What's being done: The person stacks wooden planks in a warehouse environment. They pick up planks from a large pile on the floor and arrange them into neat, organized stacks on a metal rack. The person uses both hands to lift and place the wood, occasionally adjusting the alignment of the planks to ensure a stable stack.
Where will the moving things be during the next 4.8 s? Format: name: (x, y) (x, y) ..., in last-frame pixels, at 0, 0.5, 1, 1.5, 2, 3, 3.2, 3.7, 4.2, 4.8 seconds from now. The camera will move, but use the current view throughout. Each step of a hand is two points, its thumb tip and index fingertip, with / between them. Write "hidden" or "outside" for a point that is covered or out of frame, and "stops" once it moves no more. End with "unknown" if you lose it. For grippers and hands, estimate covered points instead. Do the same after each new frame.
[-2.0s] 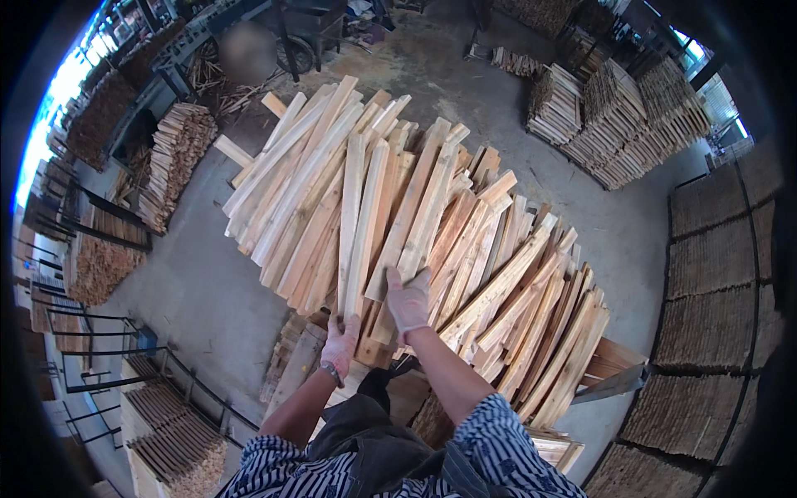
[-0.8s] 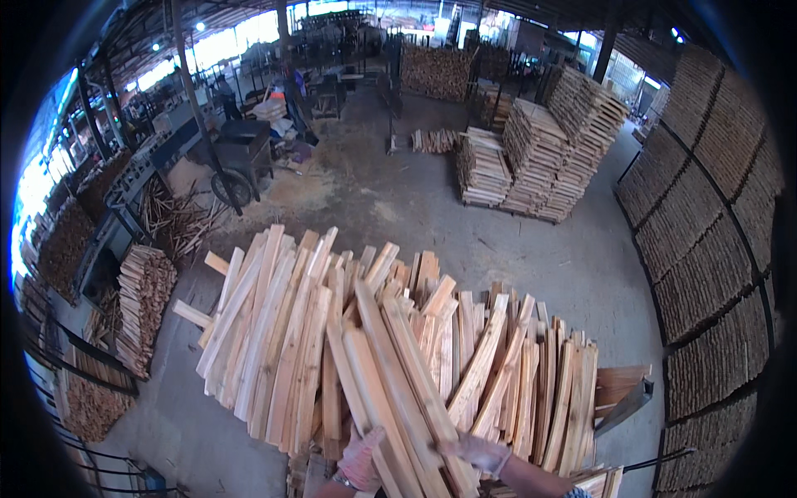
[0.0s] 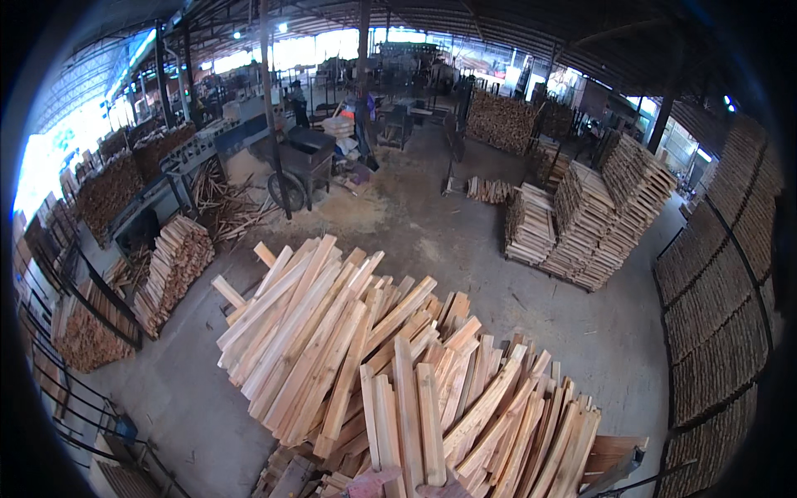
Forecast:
bundle of wooden planks: (403, 430) (475, 445) outside hidden outside outside outside outside outside outside
left hand: (389, 479)/(394, 472) (421, 492)/(424, 477) outside unknown
right hand: (419, 490)/(433, 467) outside/(490, 481) outside unknown

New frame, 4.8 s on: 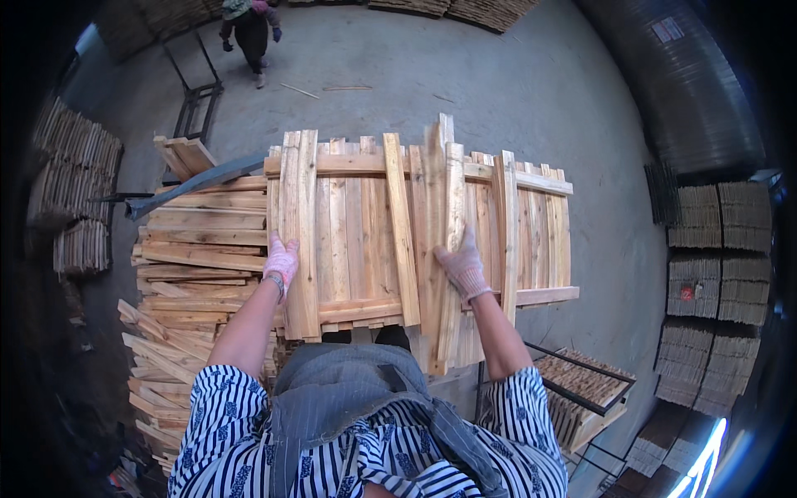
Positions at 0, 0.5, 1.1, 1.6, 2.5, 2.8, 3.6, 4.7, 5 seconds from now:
pale wooden plank: (454, 202) (454, 202) (454, 202) (454, 202) (454, 202) (454, 202) (454, 202) (420, 218) (343, 230)
right hand: (435, 248)/(462, 224) (361, 241)/(390, 212) (391, 229)/(406, 203) (427, 242)/(442, 215) (465, 239)/(491, 218) (456, 247)/(482, 227) (312, 237)/(339, 222) (402, 242)/(415, 213) (347, 250)/(358, 223)

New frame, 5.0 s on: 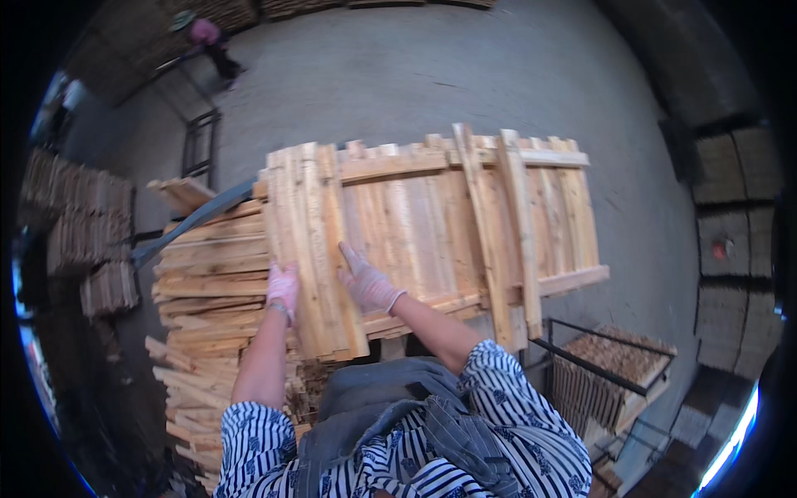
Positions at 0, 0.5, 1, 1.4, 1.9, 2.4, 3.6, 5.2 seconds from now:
bundle of wooden planks: (311, 251) (312, 250) (319, 251) (328, 253) (316, 251) (321, 252) (313, 253) hidden
long narrow wooden plank: (486, 234) (486, 234) (486, 234) (486, 234) (486, 234) (486, 234) (378, 203) hidden
light wooden plank: (524, 230) (532, 230) (397, 236) (354, 249) (345, 247) (351, 248) (351, 248) hidden
left hand: (292, 261)/(276, 259) (286, 259)/(272, 254) (293, 258)/(276, 256) (302, 261)/(281, 255) (292, 263)/(274, 258) (291, 261)/(279, 260) (419, 318)/(412, 307) (358, 462)/(358, 453)
right hand: (347, 266)/(354, 237) (516, 239)/(542, 218) (386, 252)/(415, 226) (354, 243)/(377, 229) (335, 249)/(363, 228) (459, 271)/(469, 239) (377, 207)/(385, 179) (268, 390)/(252, 385)

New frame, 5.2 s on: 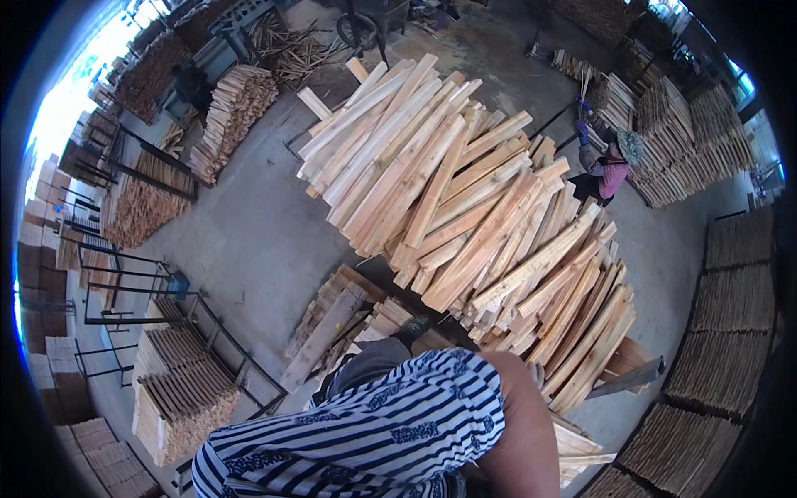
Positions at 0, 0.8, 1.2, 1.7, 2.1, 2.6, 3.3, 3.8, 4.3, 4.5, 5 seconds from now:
bundle of wooden planks: (401, 174) (401, 174) (401, 174) (432, 177) (432, 179) (443, 179) (466, 214) (449, 227) (447, 233) (447, 241) (475, 276)
left hand: (381, 359)/(383, 356) (390, 267)/(391, 263) (308, 210)/(318, 219) (397, 247)/(389, 234) (425, 211)/(409, 203) (416, 204)/(424, 201) (457, 249)/(441, 252) (443, 256)/(444, 258) (426, 279)/(427, 272) (420, 278)/(428, 285) (448, 285)/(447, 274)
right hand: (516, 375)/(531, 365) (464, 327)/(464, 322) (443, 247)/(451, 239) (439, 199)/(467, 210) (421, 199)/(448, 199) (441, 209)/(466, 205) (491, 270)/(487, 268) (462, 290)/(496, 263) (455, 291)/(479, 284) (456, 308)/(474, 292) (495, 359)/(521, 320)

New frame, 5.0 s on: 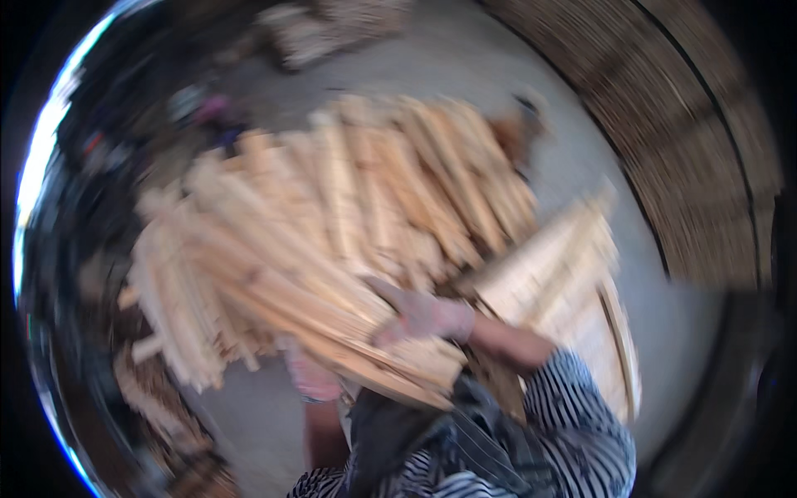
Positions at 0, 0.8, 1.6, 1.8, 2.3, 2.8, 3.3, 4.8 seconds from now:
bundle of wooden planks: (311, 299) (611, 132) (638, 277) (637, 334) (592, 346) (582, 335) (582, 328) (563, 292)
long pinkish wooden plank: hidden hidden (640, 257) (646, 315) (605, 388) (616, 389) stops
left hand: (304, 337)/(302, 321) (542, 308)/(530, 249) (616, 308)/(604, 290) (620, 339)/(609, 337) (600, 344)/(587, 341) (579, 331)/(571, 298) (568, 313)/(561, 282) (538, 300)/(558, 268)
right hand: (379, 346)/(370, 278) (588, 333)/(628, 259) (601, 323)/(610, 302) (613, 366)/(609, 348) (583, 400)/(601, 411) (578, 356)/(595, 362) (582, 356)/(594, 359) (550, 296)/(566, 295)

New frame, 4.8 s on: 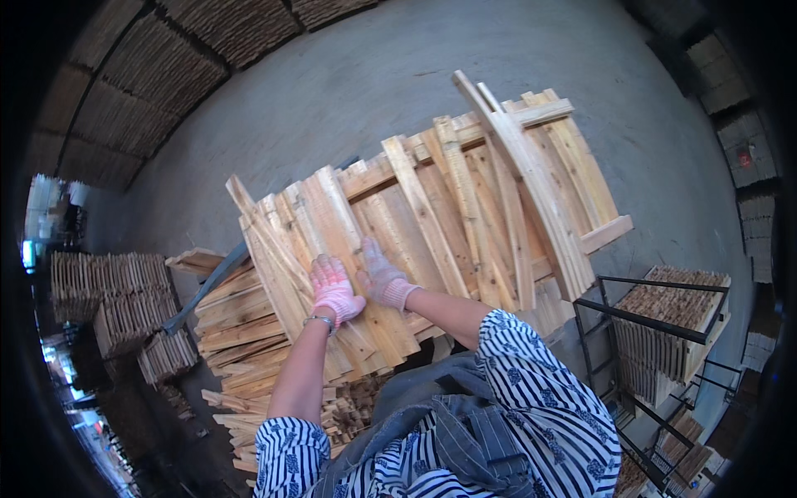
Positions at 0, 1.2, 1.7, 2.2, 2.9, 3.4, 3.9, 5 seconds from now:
bundle of wooden planks: (355, 268) (364, 259) (383, 257) stops
long pinkish wooden plank: (533, 181) (533, 181) (533, 181) (537, 178) (540, 170) (348, 260) stops
pale wooden slat: (545, 184) (545, 184) (545, 184) (550, 184) (539, 188) (553, 199) (548, 187) (545, 192)
left hand: (361, 299)/(332, 258) (368, 296)/(331, 258) (361, 304)/(325, 262) (361, 299)/(324, 259) (361, 299)/(325, 261) (318, 274)/(290, 267) (351, 278)/(306, 267) (348, 280)/(304, 268)
right hand: (363, 274)/(371, 240) (372, 270)/(388, 239) (390, 255)/(399, 244) (538, 212)/(554, 184) (530, 219)/(548, 177) (358, 314)/(351, 275) (539, 216)/(567, 188) (535, 218)/(560, 192)

